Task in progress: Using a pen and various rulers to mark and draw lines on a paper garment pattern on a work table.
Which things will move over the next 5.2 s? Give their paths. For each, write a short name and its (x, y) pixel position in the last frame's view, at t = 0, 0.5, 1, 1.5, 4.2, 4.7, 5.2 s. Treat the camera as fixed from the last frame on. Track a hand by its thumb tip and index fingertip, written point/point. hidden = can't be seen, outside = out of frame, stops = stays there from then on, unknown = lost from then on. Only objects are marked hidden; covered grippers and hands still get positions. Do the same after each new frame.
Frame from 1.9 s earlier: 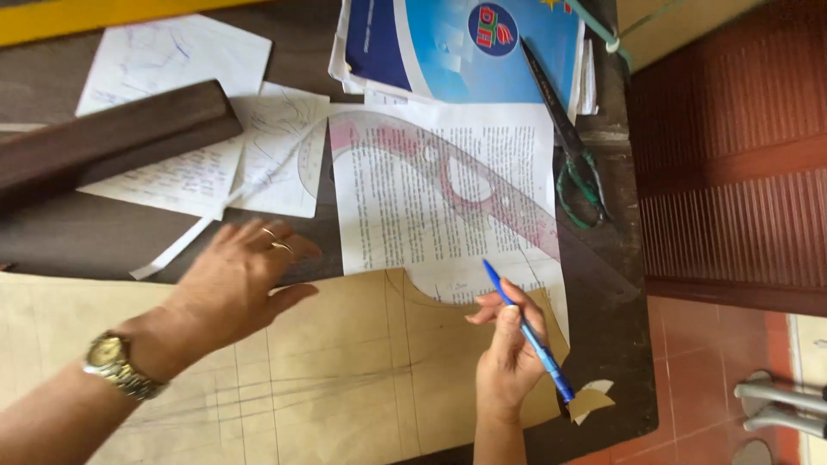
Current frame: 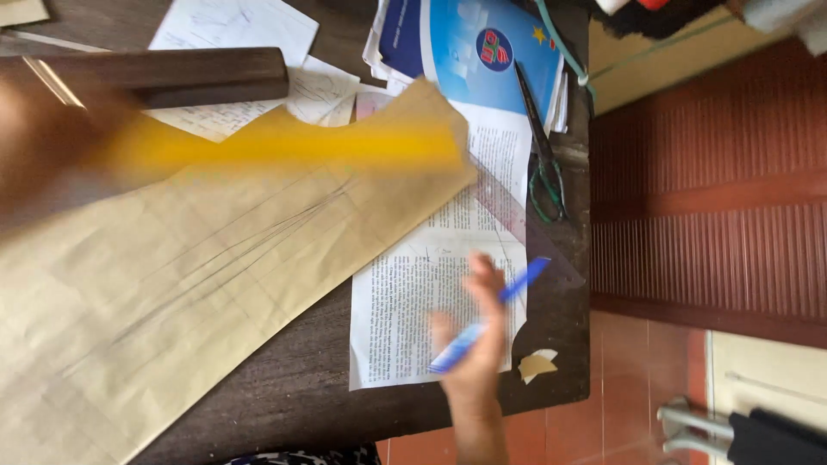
blue ballpoint pen: (491, 314) (403, 283) (516, 236) (325, 207) (369, 190) (423, 193) (524, 250)
long yellow ruler: (246, 149) (360, 311) (472, 210) (452, 212) (452, 212) (452, 212) (465, 208)
brown paper garment pattern with pencil lines: (194, 278) (127, 316) (140, 320) outside outside (336, 243) (336, 243)
left hand: (123, 189)/(200, 187) (223, 291)/(214, 270) (73, 309)/(4, 294) outside unknown
right hand: (437, 308)/(465, 279) (404, 276)/(385, 275) (479, 238)/(503, 222) (309, 199)/(320, 180) (334, 141)/(350, 164) (398, 164)/(401, 155) (504, 268)/(505, 237)

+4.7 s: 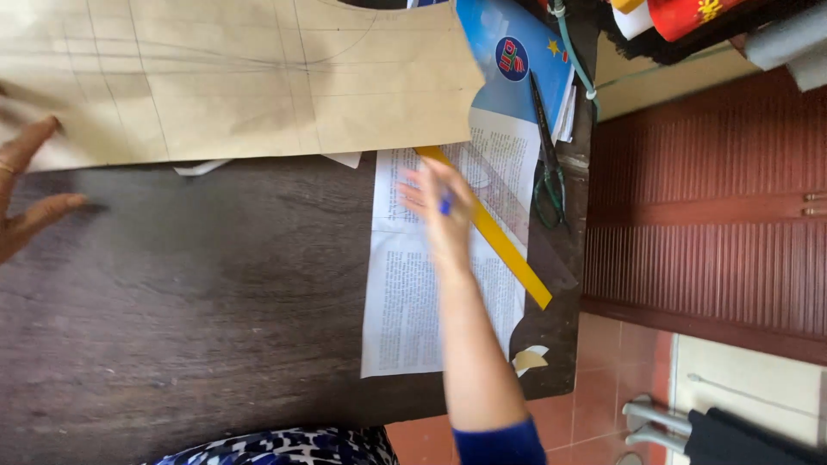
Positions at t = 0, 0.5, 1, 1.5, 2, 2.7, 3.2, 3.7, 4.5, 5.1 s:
blue ballpoint pen: (446, 203) (527, 257) (526, 244) (608, 255) (574, 316) (483, 241) (457, 227) stops
long yellow ruler: (476, 214) (474, 215) (495, 229) (534, 225) (470, 312) (428, 417) (420, 397) (420, 398) (421, 401) (420, 392)
left hand: (74, 197)/(46, 122) (123, 231)/(54, 179) (329, 373)/(297, 348) unknown
right hand: (425, 175)/(425, 165) (507, 272)/(511, 244) (517, 259)/(512, 242) (579, 270)/(585, 254) (554, 327)/(552, 331) (459, 253)/(455, 248) (434, 244)/(434, 232) stops

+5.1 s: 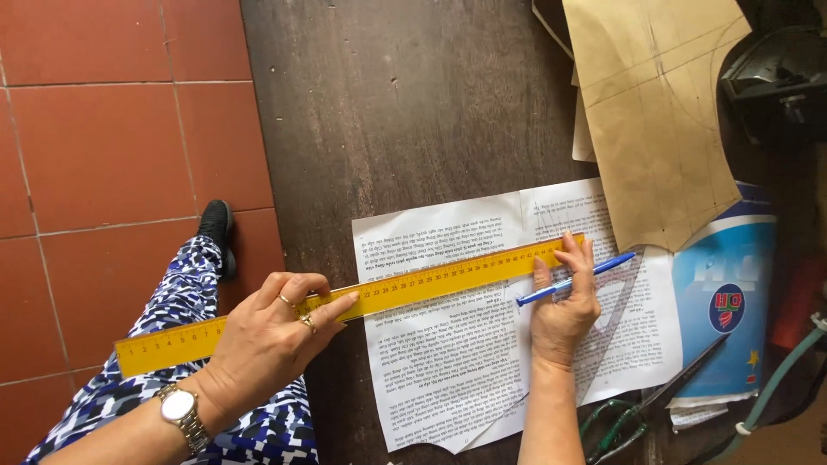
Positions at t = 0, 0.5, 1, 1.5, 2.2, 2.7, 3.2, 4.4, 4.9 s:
blue ballpoint pen: (576, 278) (577, 278) (578, 277) (578, 277) (577, 277) (579, 277) (578, 276) (455, 253) (423, 254)
left hand: (337, 319)/(353, 294) (338, 317)/(354, 295) (338, 317)/(353, 298) (339, 318)/(354, 297) (334, 321)/(356, 292) (334, 321)/(356, 291) (346, 328)/(367, 297) (451, 331)/(462, 316) (457, 324)/(466, 308)
right hand: (536, 262)/(556, 255) (537, 261)/(556, 255) (536, 262)/(557, 255) (536, 261)/(556, 255) (541, 258)/(557, 255) (539, 259)/(558, 253) (541, 259)/(556, 257) (425, 257)/(410, 256) (387, 264)/(381, 258)

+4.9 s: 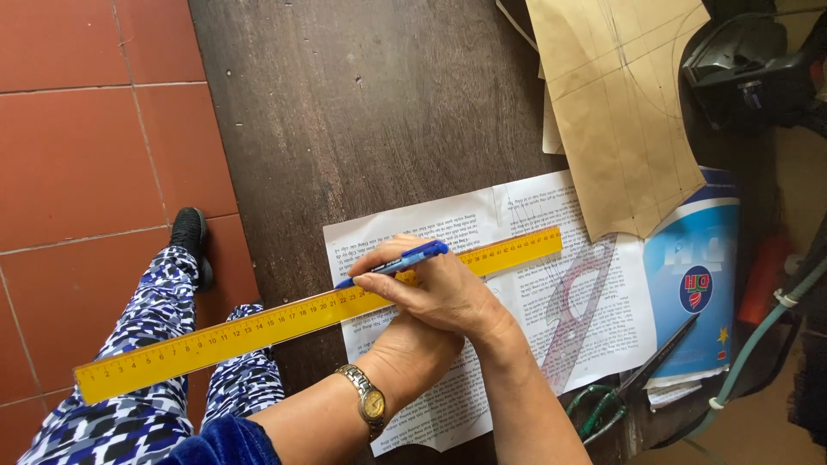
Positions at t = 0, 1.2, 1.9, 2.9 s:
blue ballpoint pen: (392, 266) (586, 215) (495, 340) (432, 302)
long yellow ruler: (326, 310) (335, 312) (332, 329) (301, 169)
left hand: (436, 329)/(444, 312) (429, 329)/(423, 328) (242, 371)/(282, 309) (170, 61)/(229, 53)
right hand: (354, 279)/(349, 273) (556, 214)/(550, 230) (462, 319)/(447, 303) (358, 276)/(437, 249)

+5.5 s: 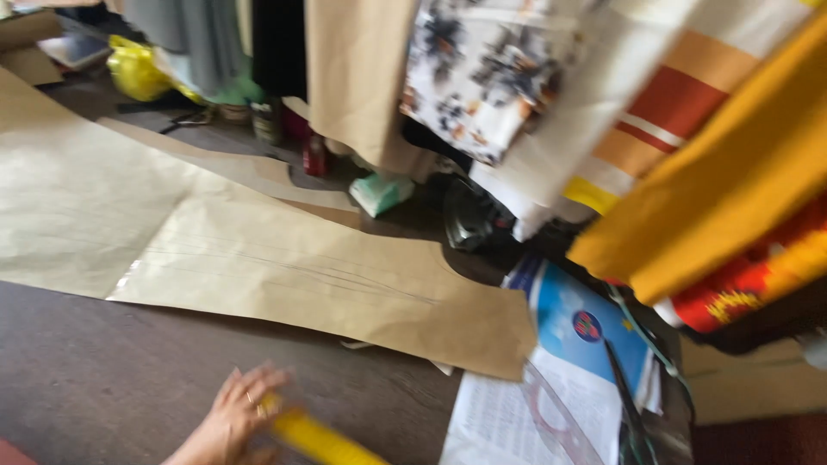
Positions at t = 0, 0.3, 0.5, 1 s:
brown paper garment pattern with pencil lines: (181, 239) (181, 239) (174, 242) (193, 302)
left hand: (273, 454)/(298, 406) (212, 332)/(214, 274) (191, 301)/(219, 262) (154, 344)/(177, 328)

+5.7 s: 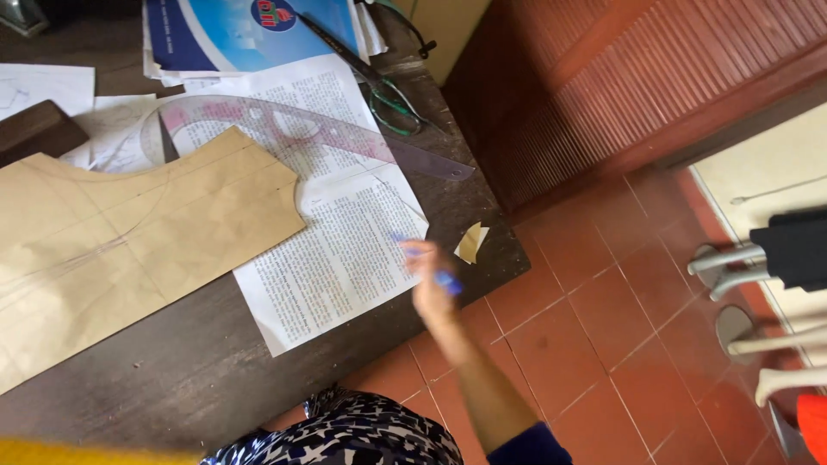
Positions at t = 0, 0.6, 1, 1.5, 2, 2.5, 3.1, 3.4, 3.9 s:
blue ballpoint pen: (428, 265) (449, 250) (438, 240) (442, 216) (440, 218) (440, 219) (443, 217) (445, 217) (433, 204)
long yellow ruler: hidden (120, 297) (148, 370) (133, 299) (82, 285) (90, 284) stops
brown paper garment pattern with pencil lines: (110, 245) (110, 245) (110, 245) (24, 234) outside (4, 206) outside stops
right hand: (417, 255)/(401, 259) (440, 238)/(430, 233) (427, 232)/(421, 224) (432, 207)/(424, 205) (427, 211)/(422, 207) (426, 214)/(422, 210) (431, 212)/(426, 211) (432, 212)/(426, 212) (423, 198)/(417, 195)

